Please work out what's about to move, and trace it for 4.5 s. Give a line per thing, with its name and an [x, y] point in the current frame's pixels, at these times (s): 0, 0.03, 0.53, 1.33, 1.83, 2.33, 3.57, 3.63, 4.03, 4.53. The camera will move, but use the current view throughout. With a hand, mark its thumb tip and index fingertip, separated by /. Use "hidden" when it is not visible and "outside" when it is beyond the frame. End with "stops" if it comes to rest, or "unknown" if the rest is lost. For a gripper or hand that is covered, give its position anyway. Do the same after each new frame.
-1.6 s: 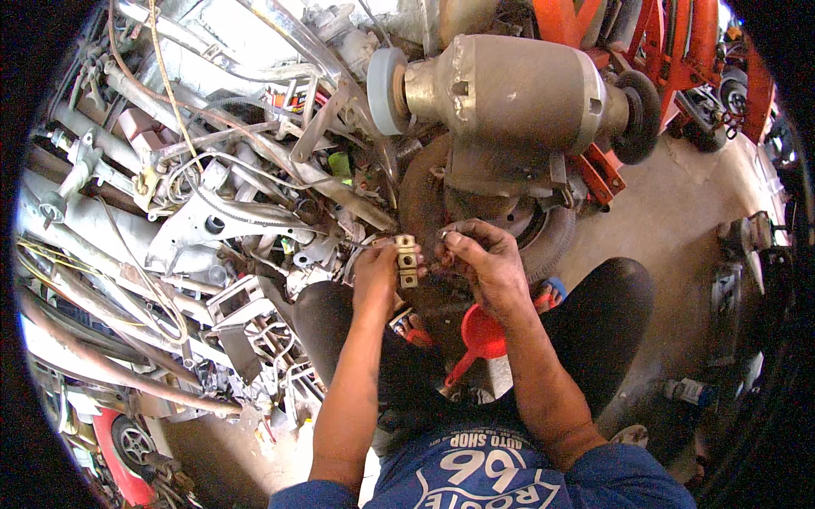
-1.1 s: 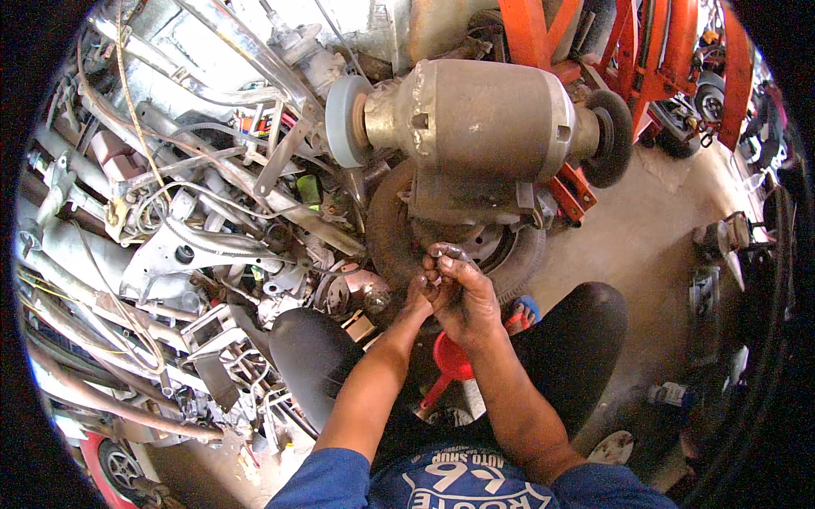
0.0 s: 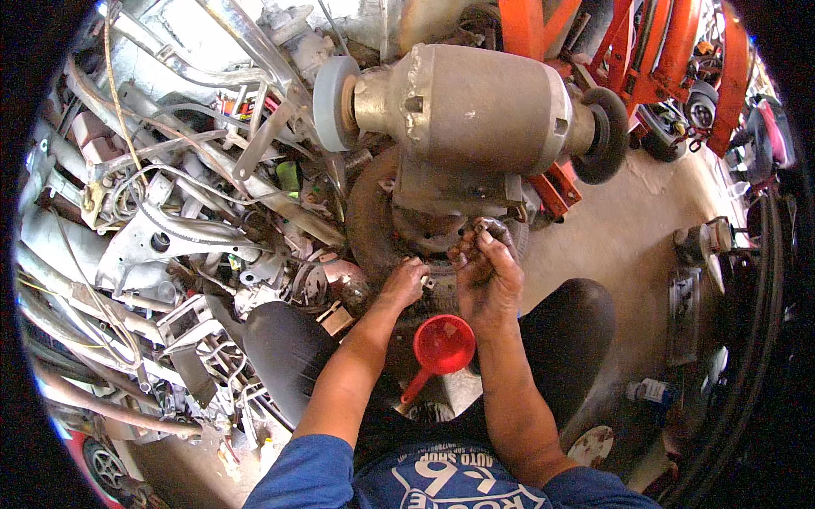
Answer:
small metal piece: [480, 228] [479, 228] [443, 233] [361, 198] [354, 173] [349, 159] stops
left hand: [415, 280]/[428, 271] [416, 280]/[429, 271] [411, 245]/[408, 237] [351, 208]/[348, 194] [347, 182]/[347, 179] [343, 167]/[346, 165] stops
right hand: [487, 239]/[481, 225] [485, 240]/[480, 226] [446, 240]/[443, 226] [366, 208]/[366, 203] [358, 177]/[362, 175] [354, 163]/[356, 165] stops

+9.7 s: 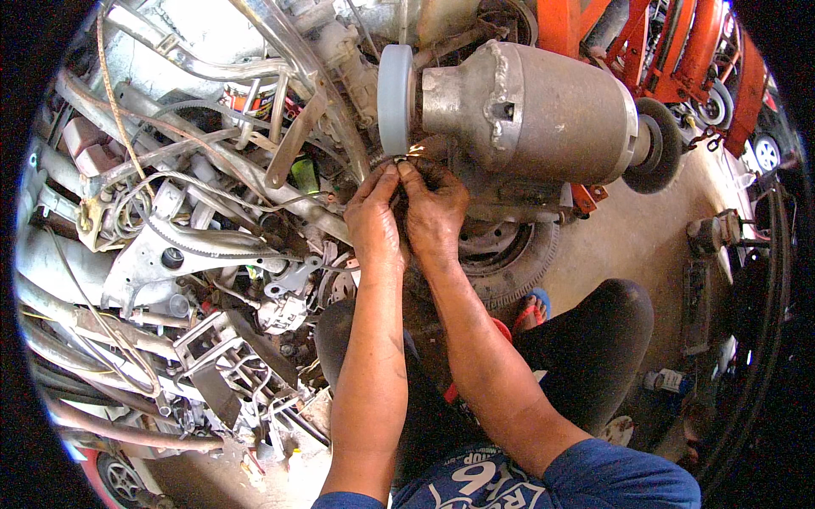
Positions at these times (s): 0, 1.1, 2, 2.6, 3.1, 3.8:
small metal piece: [399, 158] [403, 158] [428, 170] hidden hidden [474, 242]
left hand: [390, 170]/[392, 161] [394, 168]/[395, 160] [419, 178]/[420, 165] [383, 192]/[385, 184] [438, 241]/[427, 234] [470, 250]/[467, 237]
right hand: [405, 164]/[406, 160] [405, 164]/[405, 163] [429, 178]/[431, 169] [466, 346]/[476, 344] [473, 326]/[475, 325] [481, 245]/[476, 239]

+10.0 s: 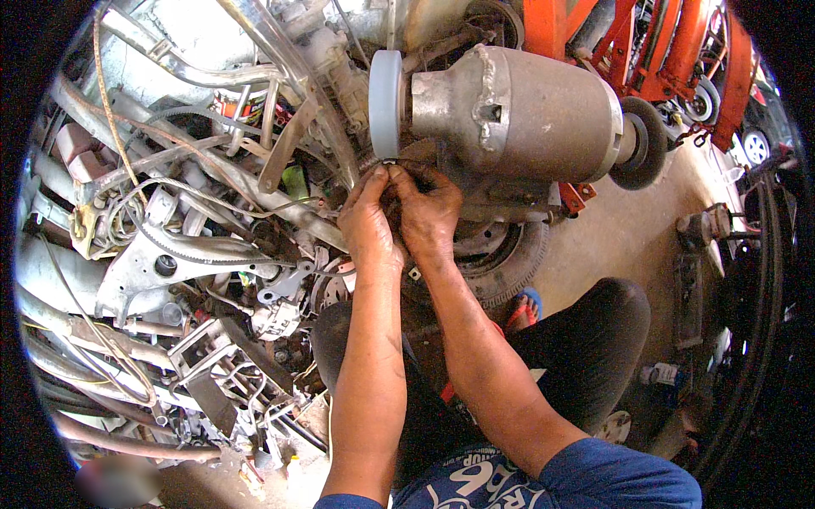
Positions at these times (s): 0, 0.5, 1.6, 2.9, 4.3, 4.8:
small metal piece: [390, 162] [384, 162] [404, 177] [406, 190] [401, 173] [389, 163]
left hand: [379, 171]/[383, 164] [372, 174]/[377, 165] [392, 184]/[397, 173] [397, 191]/[401, 187] [389, 179]/[392, 176] [380, 173]/[382, 168]
right hand: [395, 169]/[397, 166] [391, 169]/[392, 167] [411, 190]/[416, 175] [411, 193]/[407, 189] [404, 179]/[406, 173] [393, 168]/[394, 168]

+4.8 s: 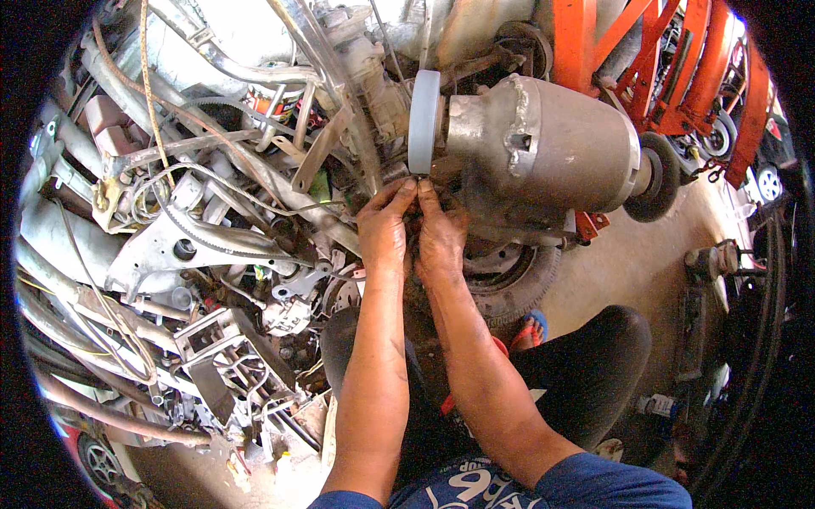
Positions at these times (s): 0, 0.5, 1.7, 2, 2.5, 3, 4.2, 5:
flat metal plate with three holes: [439, 282] [439, 282] [439, 282] [439, 282] [439, 282] [449, 277] [525, 324] [536, 332]
small metal piece: [418, 177] [422, 176] [420, 196] [431, 210] hidden hidden [478, 294] [478, 297]
left hand: [409, 186]/[410, 181] [412, 185]/[413, 178] [413, 194]/[416, 187] [424, 209]/[426, 204] [428, 281]/[419, 276] [443, 283]/[430, 270] [476, 315]/[478, 281] [472, 327]/[475, 289]
right hand: [422, 182]/[421, 182] [422, 183]/[425, 178] [428, 202]/[427, 193] [432, 225]/[435, 215] [465, 369]/[470, 364] [470, 354]/[473, 350] [484, 304]/[485, 287] [482, 306]/[481, 296]

